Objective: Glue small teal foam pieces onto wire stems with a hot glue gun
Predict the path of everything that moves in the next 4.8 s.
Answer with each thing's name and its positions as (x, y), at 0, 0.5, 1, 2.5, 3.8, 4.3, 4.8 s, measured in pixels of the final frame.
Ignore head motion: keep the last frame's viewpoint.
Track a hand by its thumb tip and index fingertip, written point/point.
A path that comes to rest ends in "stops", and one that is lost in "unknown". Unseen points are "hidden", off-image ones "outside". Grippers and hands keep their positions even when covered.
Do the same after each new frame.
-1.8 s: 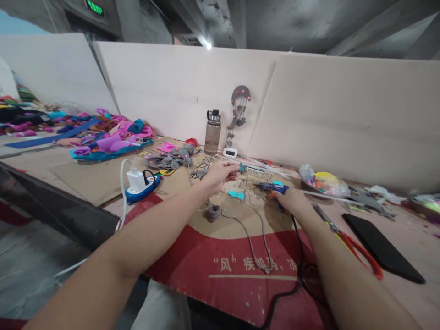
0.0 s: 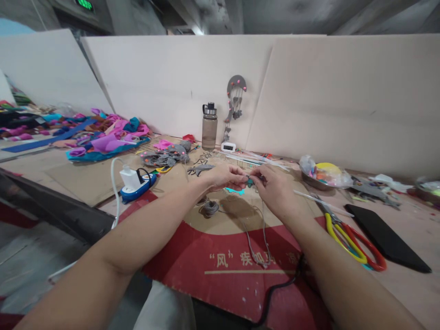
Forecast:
small teal foam star wrapped in gray yarn: (250, 182) (248, 172) (250, 173) (250, 172) (246, 169) stops
left hand: (252, 179)/(247, 180) (247, 172)/(243, 171) (250, 176)/(246, 170) (257, 177)/(253, 175) (249, 173)/(242, 172) (250, 172)/(243, 171) (253, 172)/(248, 172)

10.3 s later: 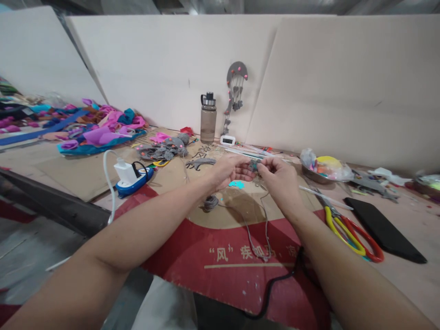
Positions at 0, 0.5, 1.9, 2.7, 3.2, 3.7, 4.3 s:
blue hot glue gun: hidden hidden hidden (272, 179) (272, 179) (277, 169) (285, 153)
small teal foam star wrapped in gray yarn: (254, 166) (250, 163) (201, 119) (178, 117) (193, 120) (226, 137) (240, 149)
long gray yarn strand: (266, 226) (266, 226) (272, 197) (297, 135) (243, 243) stops
left hand: (251, 161)/(252, 166) (249, 163)/(246, 166) (201, 118)/(198, 123) (177, 118)/(175, 119) (192, 120)/(189, 123) (226, 136)/(222, 139) (239, 149)/(236, 152)
right hand: (260, 165)/(260, 170) (254, 169)/(258, 160) (252, 168)/(250, 172) (349, 166)/(300, 142) unknown

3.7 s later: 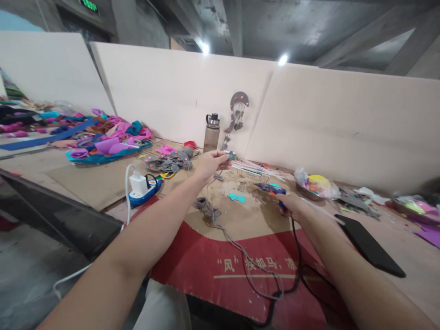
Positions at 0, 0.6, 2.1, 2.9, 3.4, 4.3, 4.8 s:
blue hot glue gun: (278, 189) (285, 177) (276, 179) (276, 179) (281, 187) (289, 203) (289, 203)
small teal foam star wrapped in gray yarn: (232, 156) (243, 167) (245, 167) (244, 167) (244, 166) (250, 171) (250, 174)
left hand: (232, 155)/(228, 157) (243, 167)/(239, 170) (246, 168)/(242, 171) (247, 167)/(241, 170) (244, 166)/(240, 168) (250, 174)/(247, 175) (249, 174)/(246, 177)

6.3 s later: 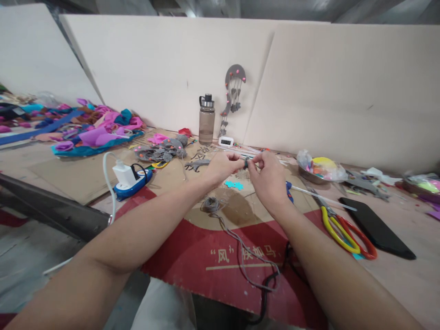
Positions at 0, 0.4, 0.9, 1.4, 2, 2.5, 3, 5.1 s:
blue hot glue gun: (289, 190) (289, 190) (289, 190) (289, 190) (289, 190) (289, 190) (289, 190) (266, 154)
small teal foam star wrapped in gray yarn: (246, 163) (251, 163) (246, 168) (245, 164) (247, 170) (243, 163) (226, 142) (233, 143)
long gray yarn strand: (243, 247) (243, 248) (244, 246) (243, 246) (243, 246) (241, 244) (241, 246) (230, 229)
left hand: (244, 165)/(242, 167) (250, 166)/(247, 167) (246, 168)/(247, 168) (241, 166)/(242, 165) (246, 172)/(248, 170) (237, 165)/(239, 163) (224, 141)/(221, 142) (236, 144)/(230, 149)
right hand: (251, 162)/(253, 164) (253, 163)/(255, 167) (249, 167)/(250, 171) (246, 167)/(246, 165) (250, 169)/(250, 173) (247, 169)/(250, 162) (227, 189)/(221, 192) (258, 169)/(258, 166)

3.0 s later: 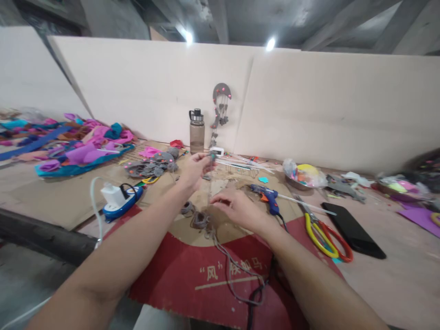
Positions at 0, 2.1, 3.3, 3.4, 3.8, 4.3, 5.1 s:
blue hot glue gun: (267, 195) (249, 169) (247, 170) (247, 170) (255, 168) (259, 187) (265, 191)
small teal foam star wrapped in gray yarn: (213, 157) (220, 159) (220, 158) (220, 158) (218, 157) (222, 159) (225, 162)
long gray yarn strand: (230, 258) (218, 244) (218, 243) (218, 243) (218, 242) (224, 248) (226, 250)
left hand: (212, 156)/(209, 157) (222, 161)/(218, 164) (221, 160)/(218, 163) (222, 161)/(218, 163) (220, 159)/(215, 162) (221, 163)/(218, 163) (225, 165)/(224, 164)
right hand: (216, 203)/(210, 206) (243, 182)/(243, 179) (242, 184)/(243, 181) (242, 184)/(242, 180) (246, 180)/(249, 179) (256, 185)/(264, 188) (229, 166)/(230, 167)

